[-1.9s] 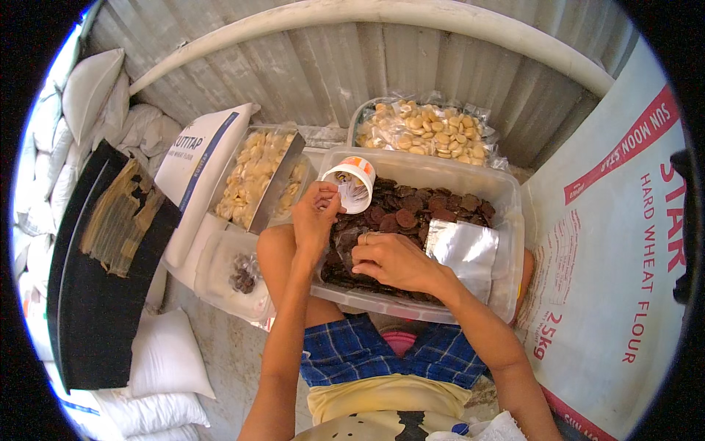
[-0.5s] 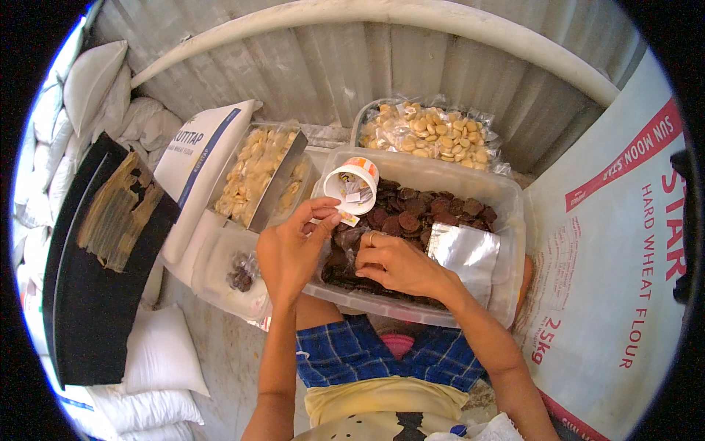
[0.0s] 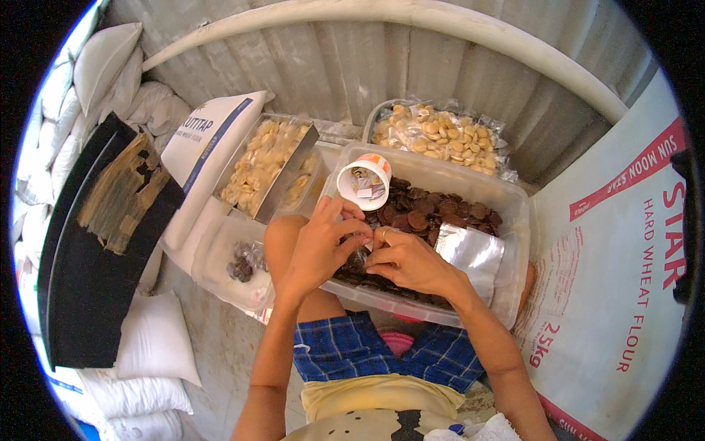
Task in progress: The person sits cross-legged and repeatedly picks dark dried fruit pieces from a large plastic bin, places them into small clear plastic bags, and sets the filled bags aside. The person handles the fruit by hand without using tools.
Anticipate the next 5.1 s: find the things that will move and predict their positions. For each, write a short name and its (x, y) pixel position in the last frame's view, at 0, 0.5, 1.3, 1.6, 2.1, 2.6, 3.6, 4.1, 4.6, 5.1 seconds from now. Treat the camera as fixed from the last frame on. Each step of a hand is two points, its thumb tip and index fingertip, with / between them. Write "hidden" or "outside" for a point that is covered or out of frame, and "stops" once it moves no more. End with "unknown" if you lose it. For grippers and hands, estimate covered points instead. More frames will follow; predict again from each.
small clear plastic bag: (357, 257) (361, 257) (246, 277) (247, 272) hidden hidden hidden hidden hidden hidden
small clear plastic bag: hidden hidden hidden hidden (465, 256) (470, 260) (382, 306) (383, 304) (347, 249) (375, 264)
left hand: (363, 240)/(367, 234) (349, 259)/(341, 252) (230, 271)/(232, 264) (229, 263)/(226, 253) (270, 246)/(272, 240) (391, 272)/(400, 263) (370, 246)/(380, 273) (366, 273)/(367, 282) (313, 246)/(327, 236) (345, 266)/(359, 256)
right hand: (371, 273)/(368, 266) (374, 262)/(374, 253) (378, 251)/(376, 245) (397, 236)/(399, 232) (456, 261)/(468, 269) (464, 270)/(476, 275) (393, 303)/(404, 298) (377, 316)/(395, 307) (415, 222)/(417, 210) (405, 237)/(404, 211)

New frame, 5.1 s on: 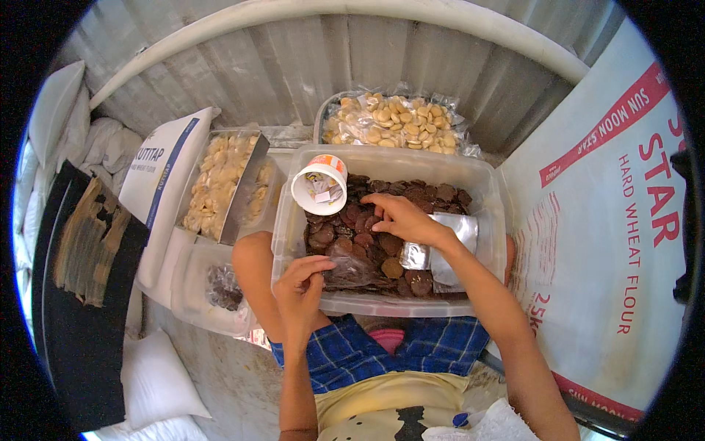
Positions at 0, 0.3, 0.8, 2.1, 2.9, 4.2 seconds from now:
small clear plastic bag: (347, 268) (350, 268) (350, 266) (348, 257) (352, 258) (311, 259)
handful of dark round fruit pieces: hidden (362, 221) (365, 219) (368, 211) (361, 253) (307, 261)
left hand: (317, 276)/(329, 263) (318, 274)/(330, 262) (317, 274)/(333, 265) (318, 259)/(328, 241) (346, 262)/(347, 231) (312, 274)/(304, 237)
right hand: (373, 232)/(367, 206) (369, 231)/(365, 210) (371, 231)/(363, 204) (362, 223)/(359, 211) (371, 267)/(354, 244) (349, 233)/(347, 216)

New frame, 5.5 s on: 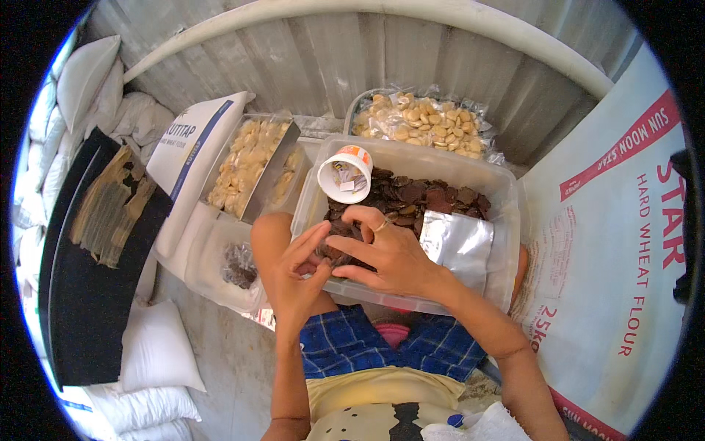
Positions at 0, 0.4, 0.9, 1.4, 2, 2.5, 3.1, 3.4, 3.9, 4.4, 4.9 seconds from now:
small clear plastic bag: (334, 249) (361, 229) (362, 231) (360, 230) (361, 231) (360, 233) (368, 234) (336, 228) (231, 270) (250, 275) hidden
small paper label: hidden hidden hidden (352, 185) (352, 187) (339, 174) (366, 241) hidden hidden hidden hidden
left hand: (326, 262)/(328, 223) (334, 198)/(335, 180) (340, 186)/(338, 177) (347, 186)/(351, 178) (348, 184)/(351, 178) (340, 172)/(341, 165) (366, 229)/(356, 220) (319, 253)/(315, 252) (222, 264)/(222, 260) (239, 271)/(238, 266) (237, 290)/(236, 282)
right hand: (347, 260)/(345, 240) (374, 241)/(383, 235) (376, 240)/(383, 235) (374, 244)/(381, 238) (370, 245)/(378, 240) (374, 243)/(379, 238) (378, 243)/(385, 236) (402, 225)/(398, 201) (404, 206)/(406, 203) (408, 202)/(409, 200) (439, 220)/(460, 225)

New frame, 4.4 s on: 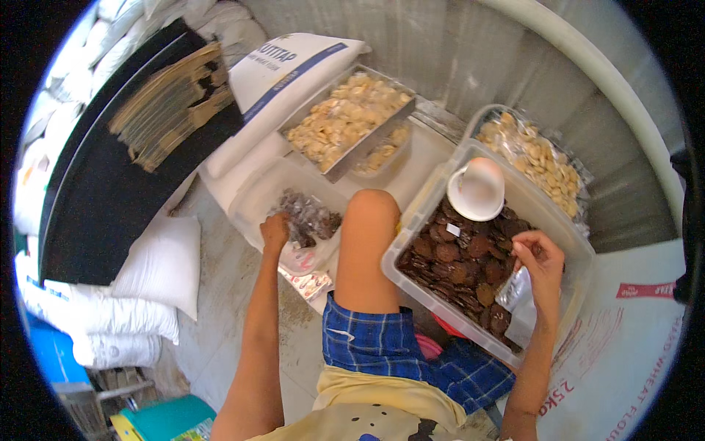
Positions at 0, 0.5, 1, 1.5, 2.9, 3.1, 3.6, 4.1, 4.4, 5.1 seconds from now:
small clear plastic bag: hidden hidden (516, 277) (521, 280) (536, 297) (544, 285) (536, 240) (564, 255) (523, 238) (551, 206)
left hand: (288, 223)/(288, 218) (291, 251)/(293, 242) (325, 263)/(334, 257) (362, 300)/(374, 297) (566, 268)/(575, 254) (568, 243)/(561, 241) (575, 215)/(551, 218) (596, 200)/(569, 234) (561, 181)/(524, 184) (544, 185)/(541, 178)
right hand: (516, 245)/(516, 242) (519, 265)/(531, 276) (529, 275)/(530, 286) (529, 267)/(535, 275) (562, 297)/(555, 294) (577, 271)/(563, 269) (585, 216)/(584, 218) (585, 247)/(573, 231) (568, 233)/(563, 229) (490, 242)/(507, 209)

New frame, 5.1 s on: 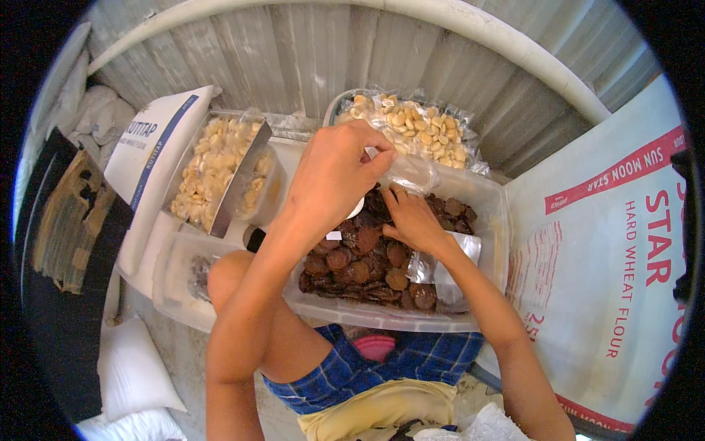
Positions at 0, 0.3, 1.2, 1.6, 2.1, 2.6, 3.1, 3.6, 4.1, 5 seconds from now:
small clear plastic bag: (408, 173) (412, 176) (411, 175) (403, 164) (411, 190) (403, 182) (404, 185) (406, 185) (405, 189) (408, 198)
handful of dark round fruit pieces: hidden hidden (397, 223) (391, 231) (394, 230) (397, 244) (388, 258) (399, 245) (396, 249) (400, 277)
left hand: (389, 156)/(386, 149) (395, 161)/(388, 154) (384, 155)/(378, 149) (378, 154)/(375, 149) (369, 169)/(388, 159) (375, 160)/(385, 155) (369, 158)/(383, 151) (370, 159)/(384, 152) (372, 163)/(384, 156) (378, 174)/(391, 170)
right hand: (384, 227)/(386, 188) (385, 229)/(385, 192) (411, 227)/(402, 209) (399, 237)/(393, 220) (395, 235)/(394, 223) (400, 256)/(394, 238) (392, 266)/(391, 249) (401, 249)/(390, 230) (396, 258)/(390, 234) (407, 295)/(392, 271)

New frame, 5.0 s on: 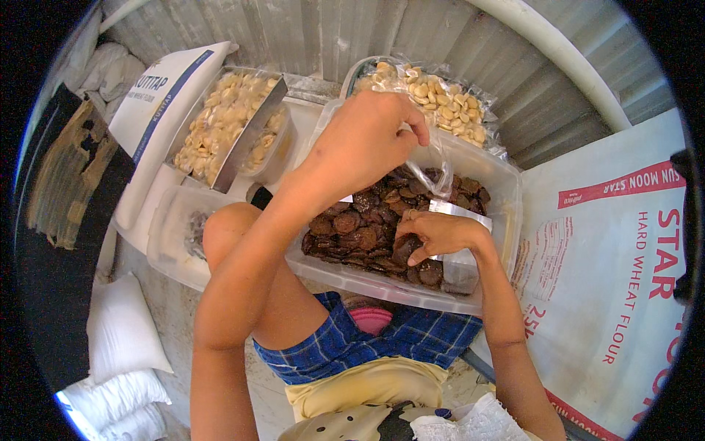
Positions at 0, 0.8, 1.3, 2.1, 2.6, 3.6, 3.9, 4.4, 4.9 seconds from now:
small clear plastic bag: (430, 165) (442, 185) (442, 193) (413, 218) (432, 211) (413, 243) (415, 244) (419, 244) (428, 245)
small paper label: (346, 198) hidden hidden hidden (339, 195) (396, 205) (399, 205) (404, 206) (407, 204)
handful of dark round fruit pieces: (407, 249) (453, 184) (452, 194) (412, 220) hidden hidden hidden hidden hidden
left hand: (402, 136)/(415, 135) (411, 190)/(432, 172) (419, 194)/(447, 170) (393, 185)/(421, 168) (336, 199)/(339, 192) (399, 216)/(396, 205) (400, 216)/(399, 202) (400, 216)/(402, 201) (388, 198)/(382, 192)
right hand: (412, 268)/(399, 242) (449, 205)/(460, 166) (450, 209)/(458, 174) (435, 208)/(446, 203) (424, 209)/(439, 209) (411, 211)/(406, 210) (412, 213)/(405, 212) (414, 212)/(406, 210) (418, 202)/(415, 209)

